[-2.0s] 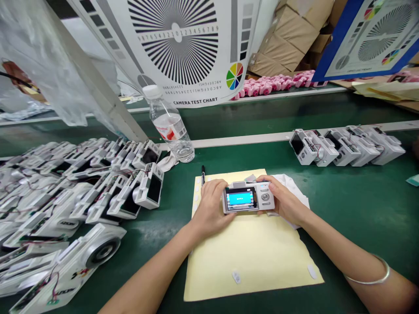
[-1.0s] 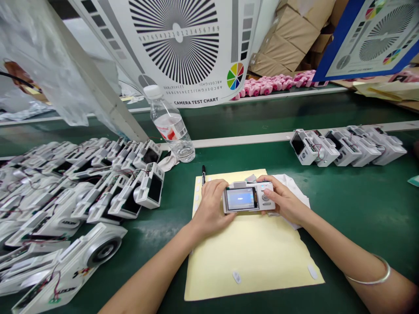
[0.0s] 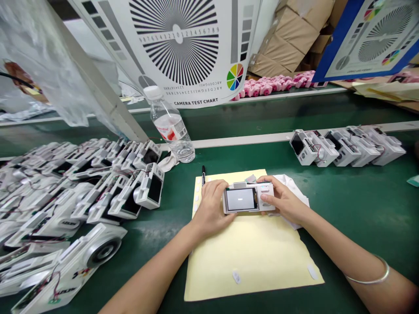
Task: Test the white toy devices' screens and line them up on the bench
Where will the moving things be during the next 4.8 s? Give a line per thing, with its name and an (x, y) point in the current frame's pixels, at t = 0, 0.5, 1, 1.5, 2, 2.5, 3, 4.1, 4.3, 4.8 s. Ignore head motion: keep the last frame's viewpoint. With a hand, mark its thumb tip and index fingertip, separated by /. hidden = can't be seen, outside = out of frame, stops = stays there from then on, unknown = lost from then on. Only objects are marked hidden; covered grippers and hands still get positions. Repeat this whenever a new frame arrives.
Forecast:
white toy camera: (249, 198) (249, 199) (249, 198) (249, 199) (250, 199) (256, 199) (255, 191) (238, 194) (243, 196) (248, 206)
white wiping cloth: (293, 191) (293, 191) (293, 191) (293, 191) (293, 191) (293, 191) (293, 191) (283, 202) (286, 188) (274, 202)
left hand: (233, 210)/(231, 188) (232, 209)/(231, 188) (232, 209)/(232, 188) (232, 209)/(232, 188) (234, 211)/(230, 187) (229, 204)/(237, 194) (231, 211)/(228, 185) (236, 211)/(236, 197) (242, 215)/(238, 199) (256, 233)/(249, 207)
right hand: (259, 195)/(257, 184) (257, 202)/(257, 184) (256, 207)/(257, 185) (272, 184)/(258, 184) (274, 196)/(257, 182) (270, 203)/(273, 178) (276, 192)/(269, 173) (276, 188)/(274, 179) (290, 176)/(290, 179) (259, 202)/(266, 207)

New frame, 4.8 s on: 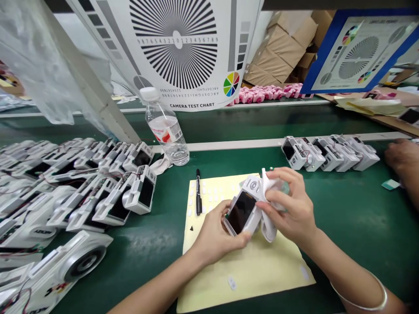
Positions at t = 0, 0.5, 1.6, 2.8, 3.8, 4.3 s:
white toy camera: (244, 209) (239, 218) (286, 220) (302, 213) (285, 202) (263, 135)
white wiping cloth: (269, 205) (265, 213) (332, 192) (301, 194) stops
left hand: (252, 236)/(245, 211) (250, 239)/(246, 218) (253, 242)/(252, 219) (251, 236)/(246, 210) (241, 220)/(229, 194) (238, 164)/(229, 146)
right hand: (255, 205)/(262, 210) (255, 206)/(260, 210) (378, 189)/(366, 176) (271, 203)/(260, 189) (267, 188)/(269, 189) (271, 178)/(271, 185)

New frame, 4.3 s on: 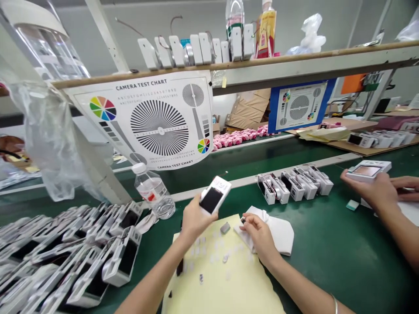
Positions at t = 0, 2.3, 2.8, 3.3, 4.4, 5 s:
white toy camera: (215, 195) (328, 204) (344, 194) stops
white toy camera: (266, 188) (266, 188) (266, 188) (269, 186) (262, 199) (262, 198)
left hand: (215, 212)/(207, 196) (323, 202)/(318, 196) (355, 202)/(338, 185) (274, 192)/(272, 183) (261, 200)/(261, 192) (262, 201)/(260, 190)
right hand: (242, 222)/(245, 228) (371, 175)/(373, 172) unknown

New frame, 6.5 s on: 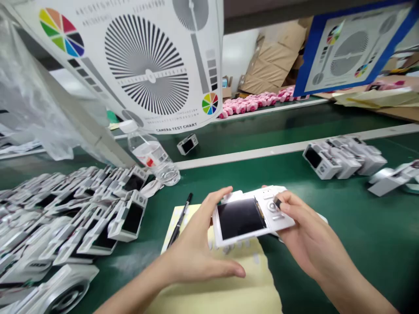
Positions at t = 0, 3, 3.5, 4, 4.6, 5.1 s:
white toy camera: (252, 215) outside outside stops
white toy camera: (320, 160) (320, 160) (320, 160) (321, 159) (322, 169) (322, 172)
left hand: (246, 263)/(230, 188) (381, 200)/(413, 172) (406, 177)/(416, 151) (316, 148)/(315, 143) (315, 167)/(310, 157) (321, 165)/(307, 165)

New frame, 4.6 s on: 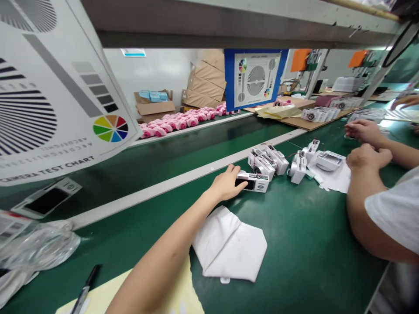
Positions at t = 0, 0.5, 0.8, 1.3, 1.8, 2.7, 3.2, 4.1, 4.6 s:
white toy camera: (252, 181) (253, 185) (252, 195) (256, 194) (239, 207) outside outside outside outside
black memory card: hidden hidden hidden hidden hidden (181, 293) outside outside (187, 280)
left hand: (246, 182)/(242, 171) (249, 179)/(241, 180) (251, 188)/(240, 190) (252, 189)/(242, 189) (235, 194)/(227, 205) outside outside outside outside
right hand: (334, 146)/(325, 157) (325, 148)/(320, 157) (315, 171)/(322, 186) (197, 295)/(193, 282) outside (179, 292)/(176, 300) outside outside (184, 281)/(182, 288)

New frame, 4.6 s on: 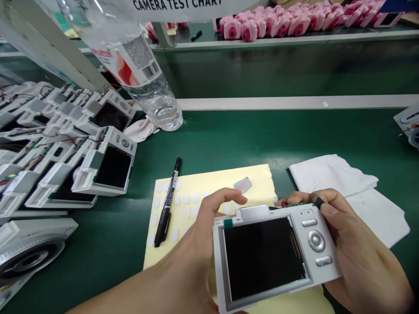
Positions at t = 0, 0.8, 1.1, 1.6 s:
white toy camera: (275, 254) (272, 244) (273, 243) (270, 240)
black memory card: (318, 201) (317, 200) (313, 200) (304, 198)
left hand: outside/(243, 200) (250, 289)/(248, 202) (251, 289)/(241, 199) (249, 278)/(242, 206)
right hand: (315, 200)/(302, 203) (316, 199)/(297, 199) (315, 198)/(306, 208) (305, 194)/(289, 201)

